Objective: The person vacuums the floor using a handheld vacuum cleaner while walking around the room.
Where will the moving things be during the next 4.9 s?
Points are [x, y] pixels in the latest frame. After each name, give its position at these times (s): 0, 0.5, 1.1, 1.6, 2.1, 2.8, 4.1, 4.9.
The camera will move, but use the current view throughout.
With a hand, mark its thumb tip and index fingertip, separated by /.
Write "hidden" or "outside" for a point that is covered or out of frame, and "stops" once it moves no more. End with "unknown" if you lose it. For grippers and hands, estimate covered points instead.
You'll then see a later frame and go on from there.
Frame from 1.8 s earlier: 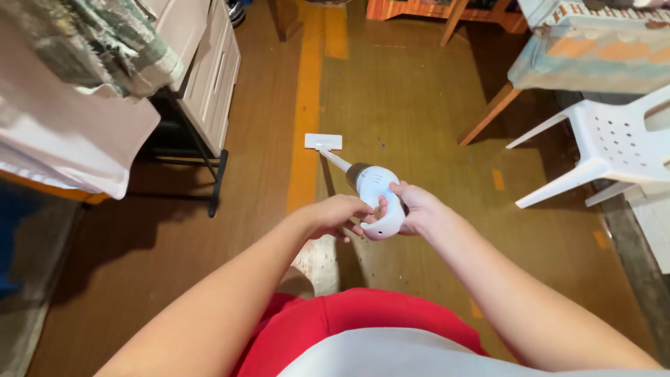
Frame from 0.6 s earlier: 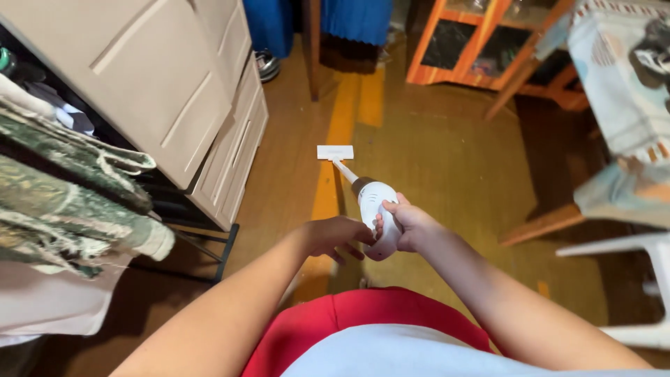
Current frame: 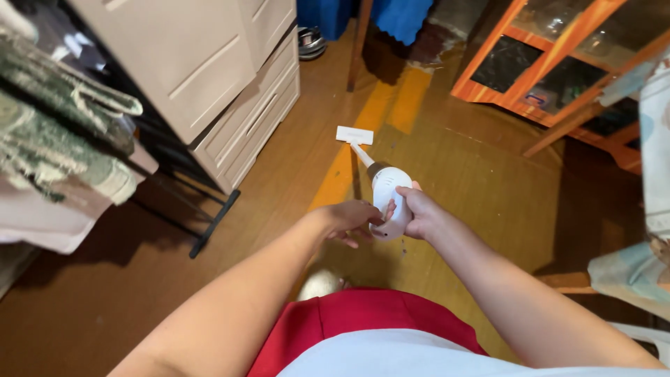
white stick vacuum cleaner: [387, 182] [362, 268] [322, 321] [320, 204] [335, 127] [341, 193] [384, 179] [402, 174]
left hand: [380, 217]/[381, 223] [360, 299]/[365, 313] [323, 372]/outside [306, 236]/[315, 243] [338, 155]/[333, 160] [332, 208]/[332, 228] [378, 208]/[375, 216] [395, 193]/[385, 211]
right hand: [397, 188]/[401, 182] [380, 273]/[386, 256] [341, 327]/[364, 300] [336, 204]/[337, 199] [344, 133]/[353, 127] [362, 199]/[358, 201] [400, 187]/[396, 192] [417, 189]/[414, 191]

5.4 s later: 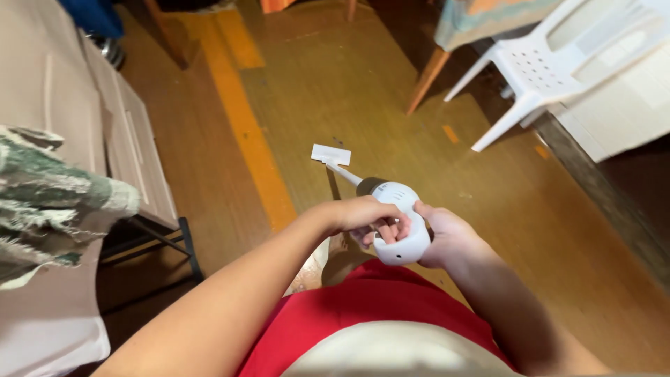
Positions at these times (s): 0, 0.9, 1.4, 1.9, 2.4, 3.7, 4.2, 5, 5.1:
white stick vacuum cleaner: [390, 197] [412, 168] [411, 146] [421, 191] [410, 233] [318, 149] [393, 209] [484, 271] [470, 264]
left hand: [400, 218]/[398, 238] [425, 191]/[418, 204] [427, 180]/[413, 171] [430, 195]/[424, 231] [427, 237]/[417, 287] [330, 169]/[332, 177] [408, 223]/[406, 240] [499, 293]/[493, 318] [488, 291]/[480, 310]
right hand: [417, 205]/[391, 213] [428, 173]/[416, 181] [423, 149]/[414, 157] [442, 198]/[423, 210] [433, 233]/[413, 246] [332, 145]/[327, 157] [417, 207]/[399, 222] [502, 270]/[477, 272] [492, 267]/[471, 271]

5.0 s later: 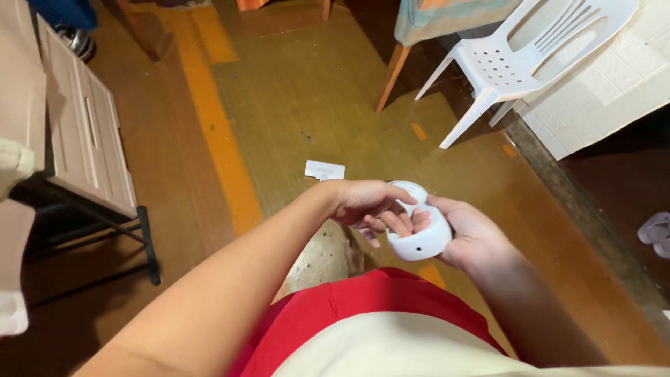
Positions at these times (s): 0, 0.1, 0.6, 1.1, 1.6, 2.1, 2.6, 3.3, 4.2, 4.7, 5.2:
white stick vacuum cleaner: [406, 193] [396, 190] [368, 144] [346, 124] [365, 182] [357, 275] [302, 327] [206, 243] outside outside [86, 312]
left hand: [411, 202]/[408, 231] [404, 204]/[399, 227] [384, 168]/[377, 186] [358, 139]/[350, 153] [373, 181]/[388, 210] [375, 276]/[391, 322] [321, 323]/[350, 359] [225, 275]/[236, 282] outside outside [118, 335]/[137, 341]
right hand: [427, 197]/[407, 203] [420, 197]/[404, 205] [387, 154]/[383, 154] [355, 128]/[355, 128] [383, 182]/[380, 185] [380, 278]/[373, 272] [324, 322]/[324, 315] [218, 238]/[222, 232] outside/[288, 369] outside [116, 299]/[111, 280]

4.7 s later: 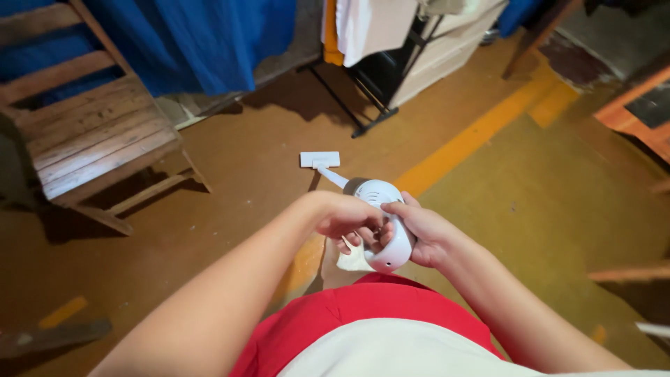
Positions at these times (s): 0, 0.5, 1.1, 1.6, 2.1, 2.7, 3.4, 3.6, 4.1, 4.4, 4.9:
white stick vacuum cleaner: [375, 196] [387, 110] [392, 84] [372, 137] [345, 224] [353, 174] [361, 76] [361, 81] [363, 138] [351, 178] [378, 230]
left hand: [379, 228]/[379, 234] [393, 129]/[390, 142] [411, 101]/[402, 117] [379, 147]/[373, 170] [340, 243]/[332, 265] [351, 203]/[355, 221] [364, 103]/[358, 102] [364, 106]/[357, 106] [358, 158]/[357, 171] [343, 198]/[338, 215] [367, 245]/[354, 263]
right hand: [387, 207]/[392, 192] [396, 120]/[397, 113] [399, 92]/[405, 87] [387, 145]/[384, 151] [368, 233]/[363, 232] [366, 189]/[371, 176] [366, 87]/[374, 83] [365, 89]/[374, 86] [375, 154]/[392, 153] [366, 191]/[366, 191] [400, 250]/[377, 246]

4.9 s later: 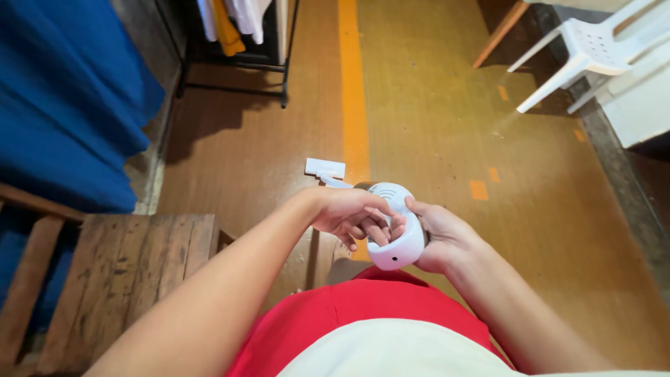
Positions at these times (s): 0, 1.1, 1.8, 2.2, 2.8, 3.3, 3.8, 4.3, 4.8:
white stick vacuum cleaner: [386, 196] [361, 95] [401, 142] [469, 236] [479, 200] [469, 147] [472, 152] [499, 187] [525, 226]
left hand: [392, 215]/[390, 236] [366, 115]/[363, 124] [405, 145]/[392, 169] [476, 233]/[461, 267] [482, 215]/[474, 231] [468, 178]/[462, 180] [476, 170]/[469, 186] [499, 193]/[485, 205] [516, 223]/[502, 242]
right hand: [411, 198]/[391, 208] [369, 103]/[370, 105] [417, 155]/[403, 160] [485, 242]/[465, 240] [493, 212]/[475, 215] [471, 158]/[470, 156] [475, 165]/[487, 168] [508, 204]/[492, 208] [545, 249]/[514, 239]

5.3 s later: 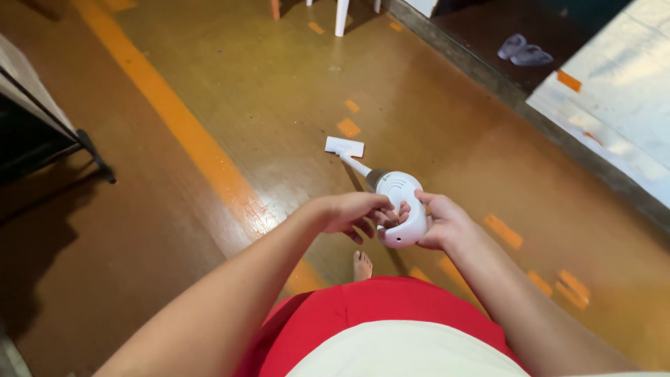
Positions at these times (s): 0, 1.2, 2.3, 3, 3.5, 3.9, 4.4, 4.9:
white stick vacuum cleaner: [395, 186] [416, 217] [460, 330] [382, 262] [423, 328] outside outside outside
left hand: [390, 205]/[386, 222] [419, 245]/[419, 258] outside [414, 311]/[404, 302] [447, 375]/[449, 374] outside outside outside
right hand: [419, 192]/[401, 202] [434, 221]/[419, 230] [483, 327]/[476, 325] [387, 253]/[383, 266] [442, 328]/[436, 319] outside outside outside

